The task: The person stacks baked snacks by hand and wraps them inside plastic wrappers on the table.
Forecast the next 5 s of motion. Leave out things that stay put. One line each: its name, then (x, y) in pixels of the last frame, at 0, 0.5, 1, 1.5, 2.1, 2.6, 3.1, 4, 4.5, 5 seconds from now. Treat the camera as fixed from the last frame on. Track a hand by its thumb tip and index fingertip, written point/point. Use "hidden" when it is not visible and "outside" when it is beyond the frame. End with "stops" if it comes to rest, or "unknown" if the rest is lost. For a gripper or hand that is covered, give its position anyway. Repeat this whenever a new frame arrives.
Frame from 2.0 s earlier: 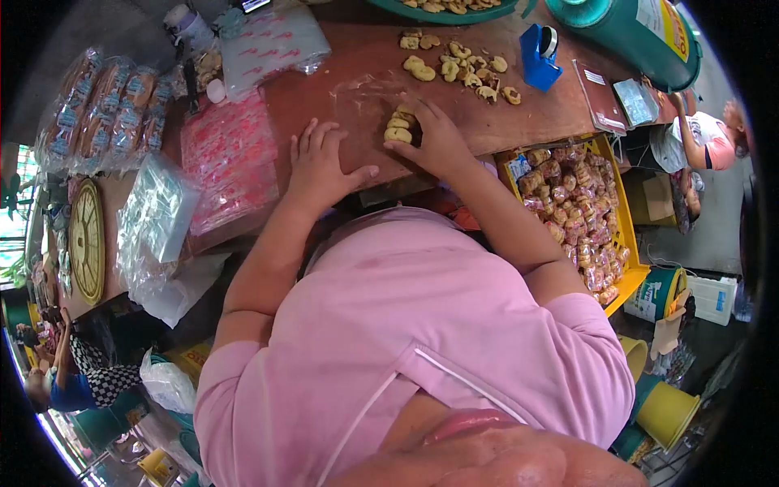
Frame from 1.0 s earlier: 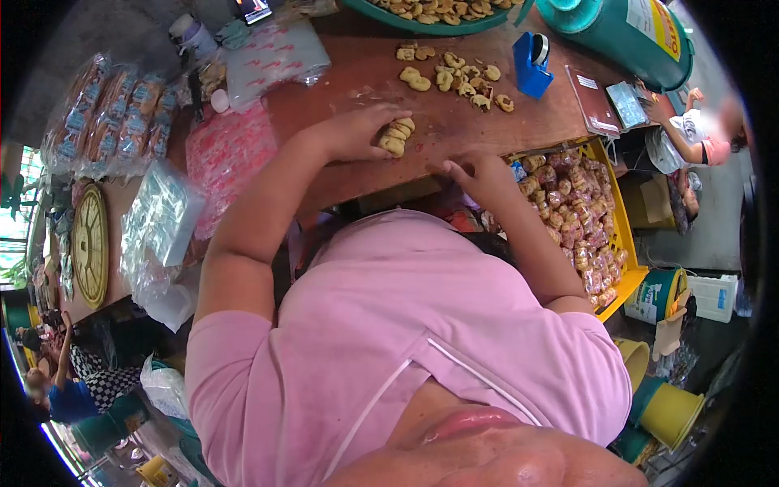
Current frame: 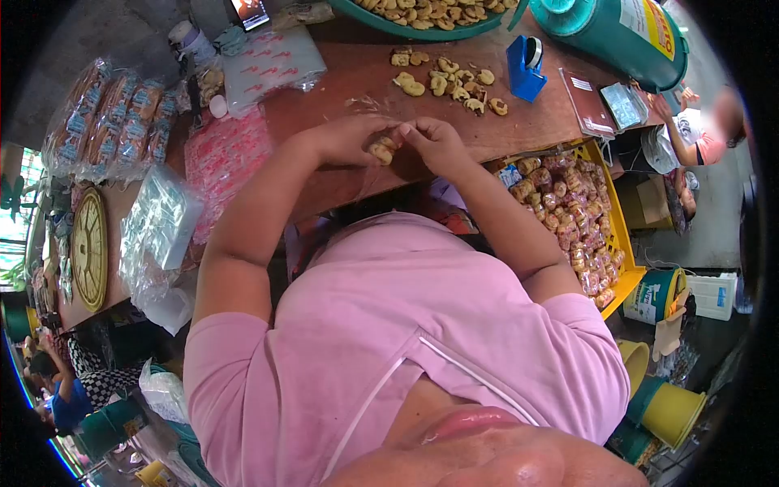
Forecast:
first stack of baked cookies: (383, 149) (376, 150) (365, 143) hidden hidden hidden hidden (371, 157) stops
clear plastic wrapper with red print: (377, 136) (369, 134) (365, 127) (362, 132) (368, 130) (358, 129) (366, 120) (371, 131) (378, 129) (381, 135)
left hand: (378, 163)/(402, 127) (379, 163)/(398, 117) (351, 164)/(348, 141) (353, 137)/(351, 130) (353, 176)/(343, 164) (353, 146)/(353, 138) (351, 148)/(354, 135) (374, 167)/(360, 147) (284, 71)/(270, 54) (262, 19)/(251, 5)
right hand: (401, 130)/(399, 137) (382, 163)/(375, 143) (368, 151)/(368, 141) (368, 147)/(368, 134) (361, 142)/(364, 137) (365, 139)/(363, 129) (365, 150)/(362, 138) (377, 177)/(370, 148) (379, 166)/(373, 139) (379, 166)/(372, 142)

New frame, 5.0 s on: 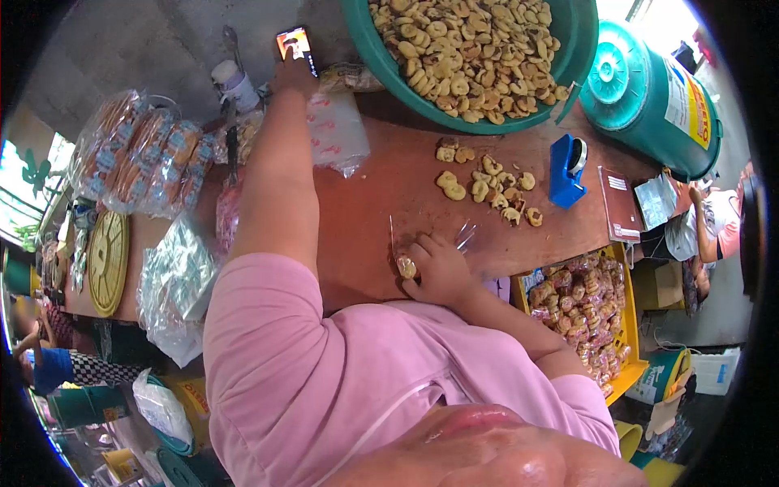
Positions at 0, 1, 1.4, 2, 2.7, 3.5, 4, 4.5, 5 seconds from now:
clear plastic wrapper with red print: (416, 247) (412, 238) (412, 247) (421, 264) (423, 263) (415, 268) (417, 266) hidden hidden
left hand: (310, 77)/(301, 58) (415, 265)/(405, 242) (405, 268)/(401, 248) (416, 271)/(406, 246) (417, 283)/(410, 258) (415, 283)/(411, 260) (418, 280)/(411, 260) (417, 282)/(412, 254) (417, 282)/(413, 253)
right hand: (409, 277)/(406, 251) (404, 277)/(401, 249) (407, 288)/(408, 268) (429, 303)/(425, 281) (423, 277)/(422, 271) (431, 274)/(428, 266) (428, 250)/(420, 240) (431, 258)/(428, 253) (428, 266)/(430, 259)

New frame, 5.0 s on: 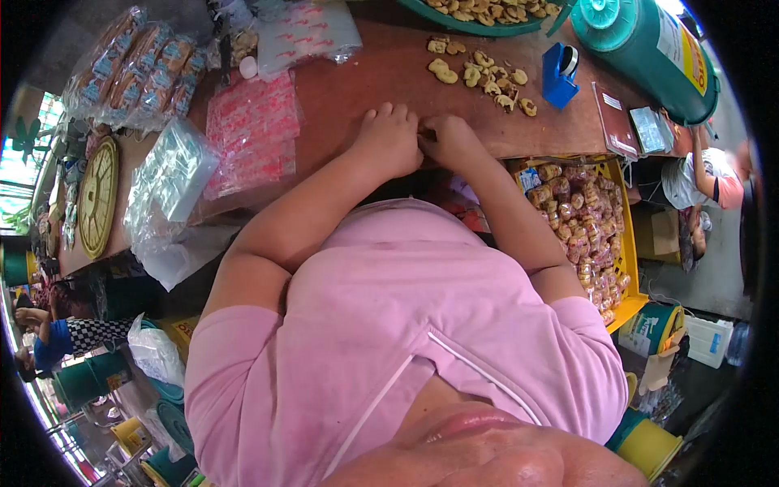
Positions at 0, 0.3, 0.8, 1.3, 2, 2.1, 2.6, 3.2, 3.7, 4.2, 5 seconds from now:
first stack of baked cookies: hidden hidden (401, 139) (418, 144) (466, 134) (471, 115) (438, 92) (427, 118) (450, 136) hidden hidden
clear plastic wrapper with red print: hidden hidden (404, 139) (421, 144) (466, 134) (471, 115) (439, 96) (428, 123) (453, 140) hidden hidden
left hand: (411, 152)/(406, 124) (416, 157)/(418, 115) (370, 164)/(398, 141) (401, 155)/(432, 138) (473, 153)/(463, 127) (490, 131)/(465, 117) (433, 47)/(441, 76) (393, 62)/(439, 111) (426, 89)/(459, 111) (265, 114)/(258, 76) (266, 124)/(262, 94)
right hand: (423, 140)/(425, 135) (423, 138)/(422, 133) (418, 141)/(418, 133) (441, 134)/(438, 122) (568, 69)/(565, 74) (567, 67)/(566, 72) (515, 95)/(517, 101) (437, 119)/(452, 123) (441, 166)/(467, 148) unknown

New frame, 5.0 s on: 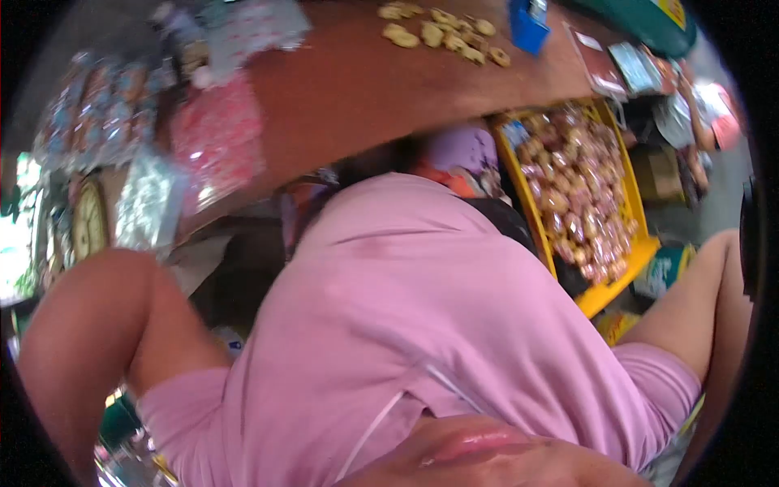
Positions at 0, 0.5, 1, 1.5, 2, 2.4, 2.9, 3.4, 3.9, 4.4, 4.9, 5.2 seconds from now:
left hand: (210, 132)/(201, 103) (181, 150)/(172, 122) (174, 156)/(165, 126) (172, 162)/(164, 130) (180, 170)/(171, 138) unknown
right hand: (561, 311)/(561, 291) (592, 372)/(589, 365) (460, 154)/(452, 139) (446, 117)/(444, 107) (553, 97)/(547, 71) unknown

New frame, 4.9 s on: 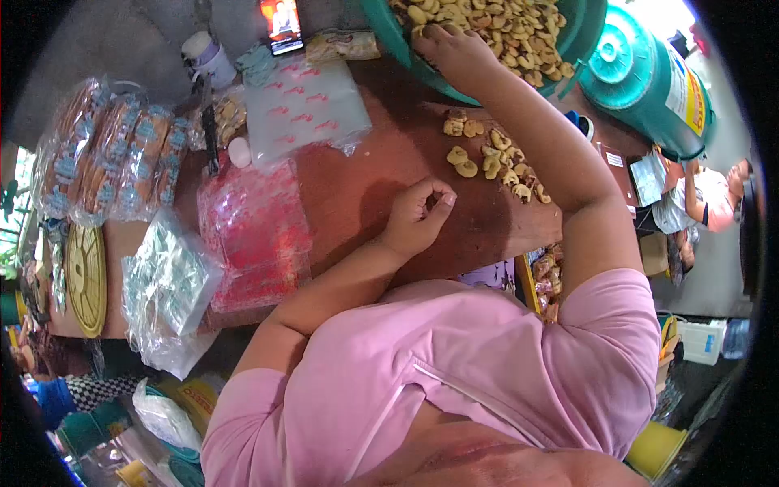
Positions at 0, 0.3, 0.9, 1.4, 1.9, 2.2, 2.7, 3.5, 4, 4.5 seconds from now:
second stack of baked cookies: hidden hidden (432, 186) (428, 192) (427, 200) (421, 189) (420, 185) (422, 189) (422, 190) (414, 215)
single baked cookie: (473, 128) (473, 128) (473, 128) (473, 128) (473, 128) (473, 128) (482, 128) (474, 141) (495, 169) (500, 202)
left hand: (450, 201)/(451, 202) (446, 191)/(446, 192) (410, 157)/(445, 165) (418, 172)/(422, 153) (415, 165)/(429, 158) (407, 154)/(430, 172) (399, 147)/(425, 163) (399, 146)/(429, 166) (403, 148)/(431, 167) (396, 176)/(419, 193)
right hand: (444, 57)/(418, 40) (448, 55)/(422, 39) (440, 207)/(444, 177) (434, 216)/(440, 198) (425, 218)/(432, 179) (432, 189)/(439, 159) (479, 129)/(487, 118) (476, 138)/(481, 126) (489, 178)/(489, 156) (495, 211)/(497, 188)

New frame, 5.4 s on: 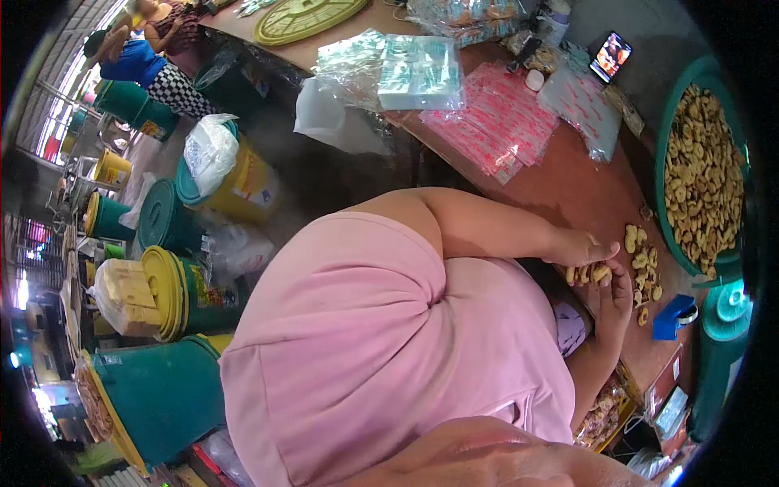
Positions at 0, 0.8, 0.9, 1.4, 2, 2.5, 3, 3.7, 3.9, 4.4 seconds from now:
second stack of baked cookies: (587, 274) (587, 268) (585, 270) (587, 243) (644, 293) (628, 287) (611, 252) (632, 287) (631, 286) (595, 247)
clear plastic wrapper with red print: hidden hidden hidden (509, 123) (508, 120) (507, 122) (505, 119) (525, 119) (587, 208) (572, 228)
left hand: (615, 249)/(595, 282) (615, 230)/(608, 270) (613, 233)/(606, 262) (527, 138)/(519, 125) (524, 137)/(515, 125) (524, 136)/(517, 130) (520, 134)/(511, 129) (543, 108)/(540, 110) (600, 220)/(596, 221) (550, 242)/(577, 205)
right hand: (603, 276)/(606, 261) (575, 270)/(620, 236) (578, 270)/(620, 237) (575, 244)/(592, 228) (640, 287)/(659, 285) (623, 283)/(641, 277) (605, 250)/(617, 241) (629, 286)/(641, 279) (626, 281)/(640, 278) (580, 250)/(621, 230)

